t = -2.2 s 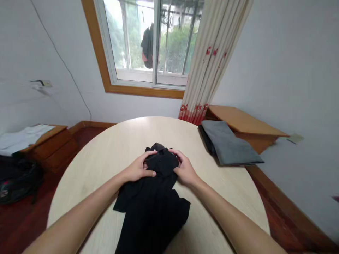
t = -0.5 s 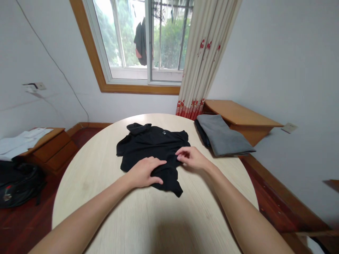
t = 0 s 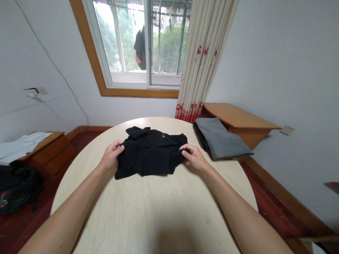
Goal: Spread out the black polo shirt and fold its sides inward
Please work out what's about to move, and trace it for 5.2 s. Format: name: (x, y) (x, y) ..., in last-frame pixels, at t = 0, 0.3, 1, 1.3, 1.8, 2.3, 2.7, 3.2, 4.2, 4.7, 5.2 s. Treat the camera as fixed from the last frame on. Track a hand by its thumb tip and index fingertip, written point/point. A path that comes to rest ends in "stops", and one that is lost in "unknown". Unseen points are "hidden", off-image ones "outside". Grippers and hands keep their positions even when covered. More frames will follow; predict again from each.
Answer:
black polo shirt: (152, 152) (151, 170) (150, 190) (150, 192) (149, 192) (149, 195) (149, 196) (151, 201) (151, 183) (152, 173) (152, 169)
left hand: (127, 145)/(127, 146) (62, 142)/(95, 150) (124, 152)/(120, 149) (124, 150)/(122, 146) (95, 144)/(94, 142) (129, 155)/(129, 150) (134, 173)/(135, 152) (129, 202)/(139, 168) unknown
right hand: (180, 152)/(178, 152) (227, 132)/(208, 145) (183, 148)/(185, 141) (180, 147)/(181, 147) (195, 144)/(193, 141) (188, 150)/(191, 147) (183, 153)/(184, 142) (191, 164)/(198, 159) (176, 137)/(190, 134) (175, 129)/(187, 128) (176, 124)/(181, 125)

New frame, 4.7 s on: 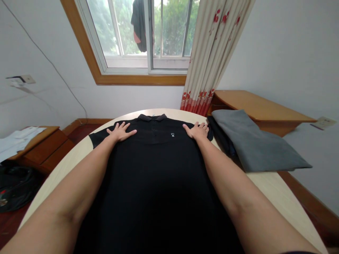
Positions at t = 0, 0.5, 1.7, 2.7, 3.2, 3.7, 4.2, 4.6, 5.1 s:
black polo shirt: (156, 180) (156, 175) (162, 207) (158, 196) (159, 189) (152, 188) (156, 183) (159, 179) (162, 178)
left hand: (136, 130)/(129, 124) (137, 128)/(130, 120) (136, 206)/(137, 182) (157, 147)/(154, 138) (138, 137)/(131, 130) stops
right hand: (184, 124)/(199, 122) (184, 119)/(192, 119) (192, 170)/(190, 161) (160, 143)/(163, 135) (178, 134)/(183, 127) (158, 132)/(163, 126) (168, 126)/(174, 122) (175, 117)/(177, 119) (178, 122)/(180, 122)

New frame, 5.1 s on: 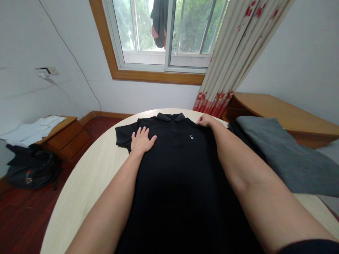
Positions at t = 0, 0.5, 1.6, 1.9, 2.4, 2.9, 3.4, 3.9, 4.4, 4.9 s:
black polo shirt: (175, 180) (173, 180) (172, 184) (170, 182) (168, 172) (168, 174) (168, 182) (169, 182) (166, 183) (166, 185)
right hand: (196, 125)/(198, 125) (196, 118)/(197, 115) (193, 135)/(198, 129) (193, 136)/(196, 131) (193, 136)/(195, 131) (193, 136)/(195, 130) (198, 134)/(205, 126) (211, 134)/(221, 133) (196, 137)/(199, 135) (186, 155)/(185, 148)

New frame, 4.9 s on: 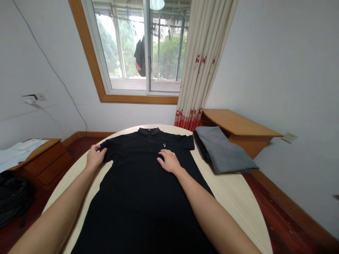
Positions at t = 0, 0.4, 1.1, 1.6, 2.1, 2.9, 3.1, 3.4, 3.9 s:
black polo shirt: (147, 188) (147, 186) (147, 182) (148, 183) (147, 184) (147, 184) (147, 183) (148, 182) (148, 185)
left hand: (106, 148)/(102, 147) (132, 146)/(131, 138) (113, 148)/(113, 145) (126, 135)/(125, 129) (134, 142)/(128, 137) (134, 140)/(129, 138) (133, 139)/(127, 135) (132, 137)/(124, 133) (135, 152)/(130, 145)

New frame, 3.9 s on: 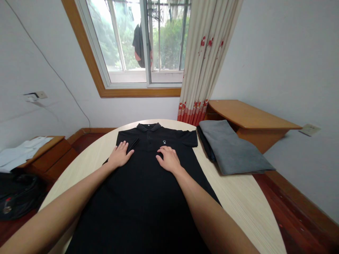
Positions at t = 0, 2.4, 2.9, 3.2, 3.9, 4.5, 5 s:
black polo shirt: (147, 186) (154, 189) (151, 190) (153, 187) (156, 180) (154, 182) (157, 184)
left hand: (133, 151)/(127, 143) (132, 143)/(132, 142) stops
right hand: (157, 156)/(157, 153) (185, 134)/(188, 134) (171, 150)/(171, 144) (176, 136)/(176, 138) (177, 123)/(176, 124) (168, 128)/(172, 129) (187, 129)/(189, 130)

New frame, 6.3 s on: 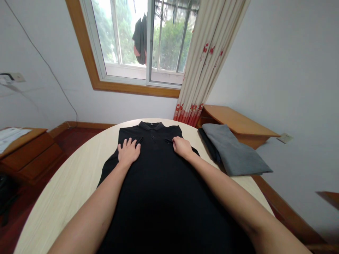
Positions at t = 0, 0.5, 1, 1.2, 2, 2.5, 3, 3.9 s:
black polo shirt: (155, 186) (155, 184) (154, 181) (154, 179) (155, 183) (160, 207) (163, 216) (163, 216)
left hand: (139, 144)/(136, 140) (139, 144)/(135, 140) (139, 144)/(135, 140) (139, 144)/(135, 140) (139, 145)/(134, 140) (138, 151)/(128, 145) (118, 174)/(114, 164) (146, 217)/(148, 205)
right hand: (174, 143)/(173, 143) (174, 139)/(177, 135) (169, 135)/(174, 130) (168, 135)/(172, 129) (173, 135)/(177, 131) (190, 162)/(193, 153) (196, 168)/(195, 160) (195, 194)/(189, 180)

